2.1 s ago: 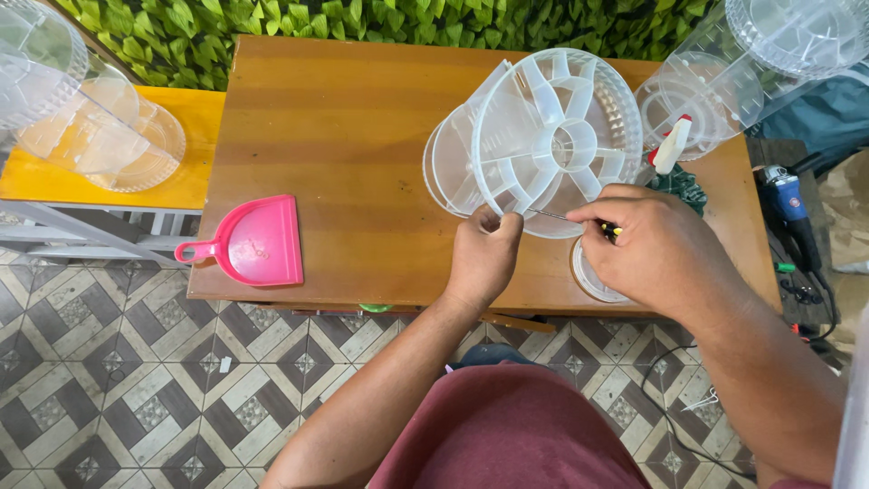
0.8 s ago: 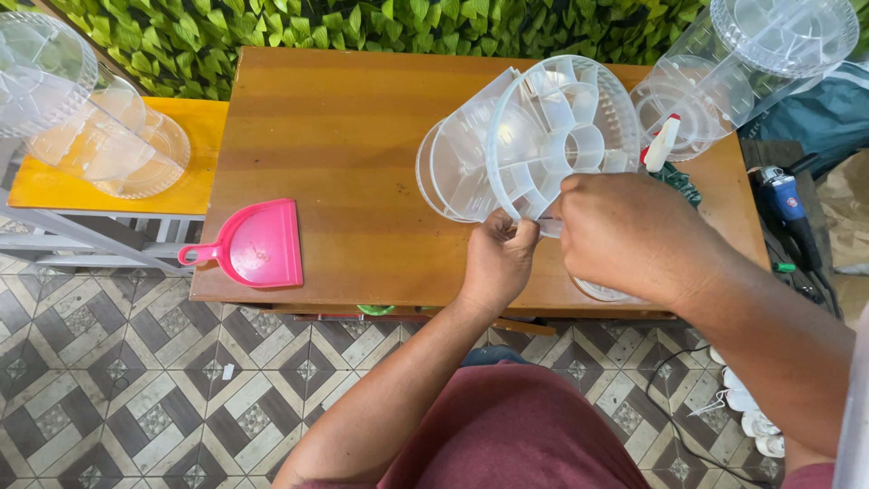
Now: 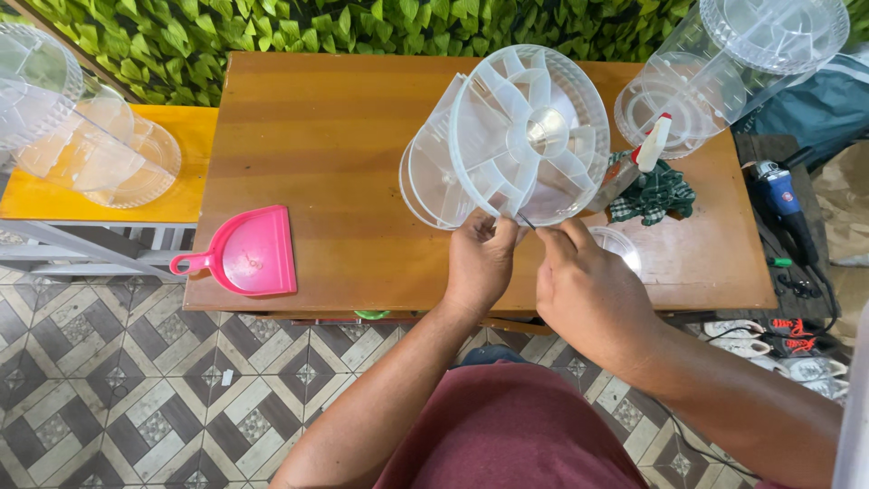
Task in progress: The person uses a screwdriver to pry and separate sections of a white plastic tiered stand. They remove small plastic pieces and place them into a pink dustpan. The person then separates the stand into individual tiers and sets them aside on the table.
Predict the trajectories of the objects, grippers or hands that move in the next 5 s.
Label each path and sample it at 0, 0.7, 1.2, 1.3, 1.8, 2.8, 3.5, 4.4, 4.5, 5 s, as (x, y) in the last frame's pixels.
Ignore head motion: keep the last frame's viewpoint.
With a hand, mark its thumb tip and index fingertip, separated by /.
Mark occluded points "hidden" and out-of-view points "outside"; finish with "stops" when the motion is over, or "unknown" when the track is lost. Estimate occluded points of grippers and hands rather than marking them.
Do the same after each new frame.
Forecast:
round clear compartment tray: (530, 136) (525, 132) (521, 126) (523, 124) (498, 111) (488, 97) (492, 96) (501, 105) stops
yellow and black screwdriver: (531, 225) (528, 224) (524, 219) (524, 217) (532, 201) (481, 126) (484, 129) (500, 117) (486, 122) (339, 143)
small white plastic ring: hidden hidden hidden hidden hidden hidden hidden (488, 166) (477, 170) (344, 180)
left hand: (513, 213)/(524, 214) (504, 212)/(514, 209) (499, 206)/(508, 208) (497, 203)/(508, 204) (482, 185)/(493, 186) (459, 164)/(477, 175) (458, 163)/(477, 172) (446, 180)/(465, 180) (439, 182)/(460, 183) (325, 199)/(348, 193)
right hand: (548, 264)/(546, 227) (533, 239)/(517, 205) (529, 229)/(509, 192) (532, 233)/(512, 192) (536, 217)/(521, 172) (483, 166)/(485, 160) (484, 164)/(489, 166) (480, 162)/(480, 163) (467, 166)/(468, 166) (331, 179)/(340, 183)

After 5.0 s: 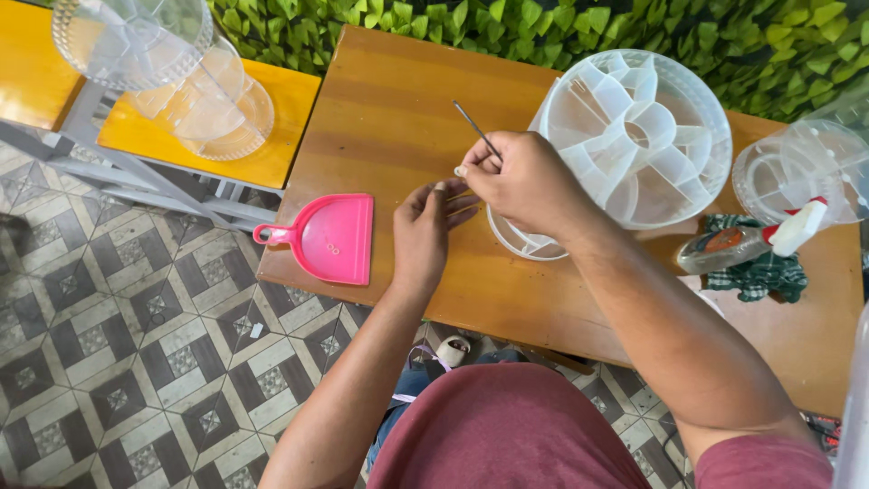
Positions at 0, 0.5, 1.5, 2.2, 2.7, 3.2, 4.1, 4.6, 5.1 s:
round clear compartment tray: (635, 139) (635, 139) (635, 139) (635, 139) (635, 139) (635, 139) (635, 139) (598, 140) (603, 126)
yellow and black screwdriver: (485, 137) (361, 192) (351, 218) (416, 188) (489, 224) (546, 266) (552, 259) (595, 236) (595, 236)
pink dustpan: (331, 239) (331, 239) (327, 233) (392, 199) (404, 190) (403, 184) (411, 180) stops
small white plastic ring: (460, 171) (360, 218) (401, 203) stops
left hand: (438, 185)/(458, 184) (316, 221)/(331, 220) (300, 250)/(292, 244) (365, 217)/(358, 207) (379, 216)/(377, 208) (397, 219)/(398, 212) (468, 195)/(472, 189) (516, 113)/(508, 103) (538, 114)/(534, 88)
right hand: (466, 171)/(471, 176) (356, 216)/(365, 222) (355, 232)/(357, 211) (416, 205)/(420, 187) (495, 243)/(490, 233) (555, 286)/(542, 263) (555, 275)/(562, 251) (718, 159)/(679, 140) (689, 135)/(673, 111)

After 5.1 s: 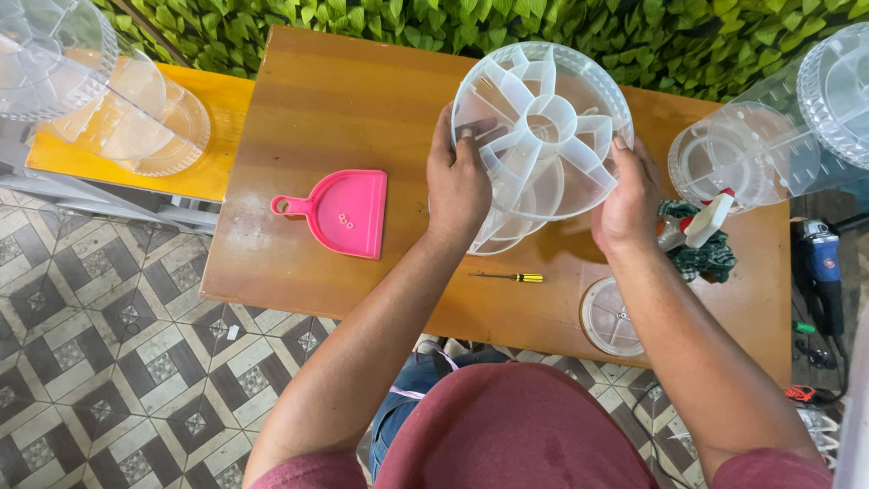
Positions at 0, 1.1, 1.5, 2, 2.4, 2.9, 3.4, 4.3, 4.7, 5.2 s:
round clear compartment tray: (542, 130) (532, 138) (529, 143) (535, 142) (538, 145) (553, 140) (555, 150) (550, 161) (551, 155) (552, 151)
clear tiered stand with divider panels: (511, 206) (511, 206) (511, 206) (483, 196) (482, 196) (479, 196) (471, 182) (472, 160) stops
clear spray bottle with white and red trigger: (693, 227) (693, 227) (693, 227) (693, 227) (693, 227) (693, 227) (693, 227) (693, 227) (693, 227) (655, 226)
left hand: (464, 132)/(460, 102) (452, 144)/(456, 120) (446, 161)/(440, 143) (508, 242)/(509, 216) (512, 242)/(509, 216) (507, 245)/(499, 216) (485, 240)/(478, 213) (507, 216)/(484, 206) stops
right hand: (621, 142)/(605, 116) (615, 144)/(598, 118) (611, 145)/(595, 125) (617, 144)/(600, 127) (621, 150)/(604, 130) (640, 142)/(618, 127) (641, 150)/(621, 136) (639, 161)/(623, 139) (790, 227)/(822, 193) (636, 228)/(652, 217)

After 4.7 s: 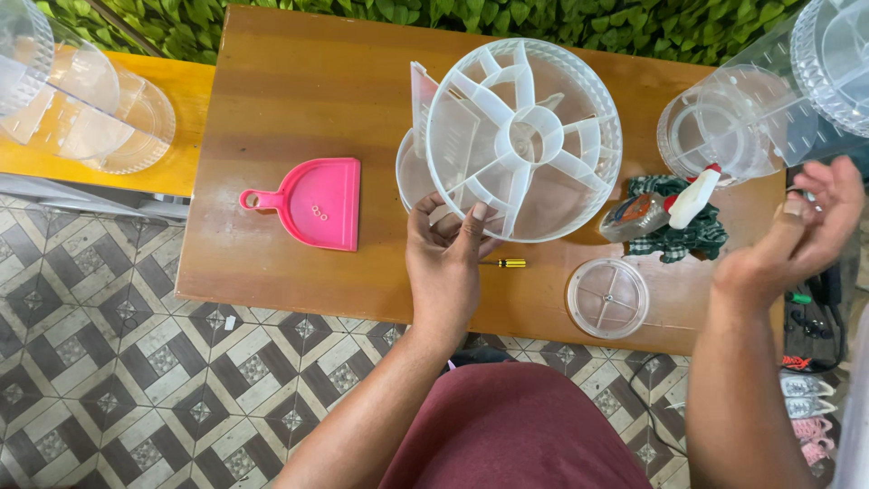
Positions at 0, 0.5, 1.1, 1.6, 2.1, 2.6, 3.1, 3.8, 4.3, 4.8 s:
round clear compartment tray: (524, 140) (523, 138) (515, 145) (514, 166) (518, 174) (527, 180) (570, 228) (823, 364) (837, 350) (732, 313)
clear spray bottle with white and red trigger: (652, 212) (644, 206) (585, 249) (609, 286) (639, 277) (637, 265) stops
left hand: (477, 210)/(454, 197) (480, 207)/(456, 193) (475, 210)/(453, 194) (489, 212)/(466, 193) (497, 204)/(474, 184) (493, 201)/(474, 183) (535, 233)/(489, 153) (722, 322)/(704, 227) (744, 341)/(723, 274) (675, 338)/(645, 286)
right hand: (783, 201)/(817, 163) (625, 207)/(641, 195) (573, 252)/(586, 232) (601, 293)/(618, 268) (627, 285)/(646, 258) (723, 254)/(731, 214) (670, 234)/(663, 184) (851, 369)/(856, 326) (834, 371)/(842, 345) (741, 328)/(748, 308)

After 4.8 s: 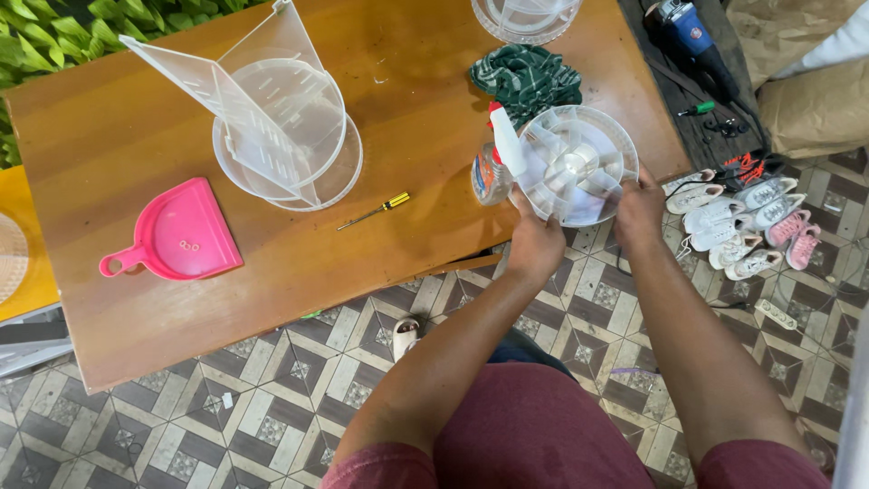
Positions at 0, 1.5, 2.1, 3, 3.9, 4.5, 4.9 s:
clear spray bottle with white and red trigger: (494, 163) (494, 163) (494, 163) hidden (629, 92) (667, 141) (671, 136)
left hand: (552, 216)/(508, 183) (547, 229)/(509, 202) (600, 170)/(583, 143) (486, 107)/(465, 79) (567, 68)/(546, 43) (604, 114)/(589, 94) (599, 114)/(584, 93)
right hand: (622, 176)/(620, 154) (632, 177)/(646, 166) (654, 122)/(668, 103) (494, 174)/(497, 147) (641, 80)/(642, 87) (683, 131)/(691, 124) (689, 126)/(713, 109)

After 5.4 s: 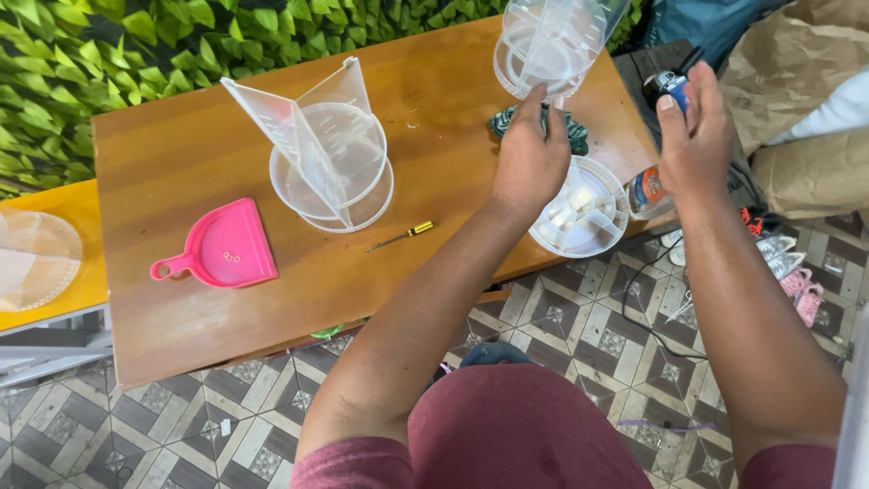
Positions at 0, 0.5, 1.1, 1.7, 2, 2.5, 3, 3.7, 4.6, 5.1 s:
clear tiered stand with divider panels: (323, 152) (323, 152) (323, 152) (333, 140) (334, 141) (340, 148) (351, 152) (354, 152) (350, 153) (346, 154)
left hand: (557, 106)/(540, 86) (392, 89)/(372, 66) (290, 136)/(284, 120) (342, 175)/(345, 166) (346, 182)/(346, 172) (364, 192)/(359, 181) (383, 191)/(379, 176) (363, 169)/(364, 162) (373, 160)/(377, 170) (368, 162)/(373, 173)
right hand: (666, 104)/(698, 68) (456, 89)/(472, 35) (362, 137)/(374, 97) (367, 172)/(356, 154) (376, 169)/(371, 145) (386, 158)/(382, 151) (397, 142)/(384, 130) (404, 148)/(404, 126) (381, 173)/(365, 164) (380, 173)/(364, 165)

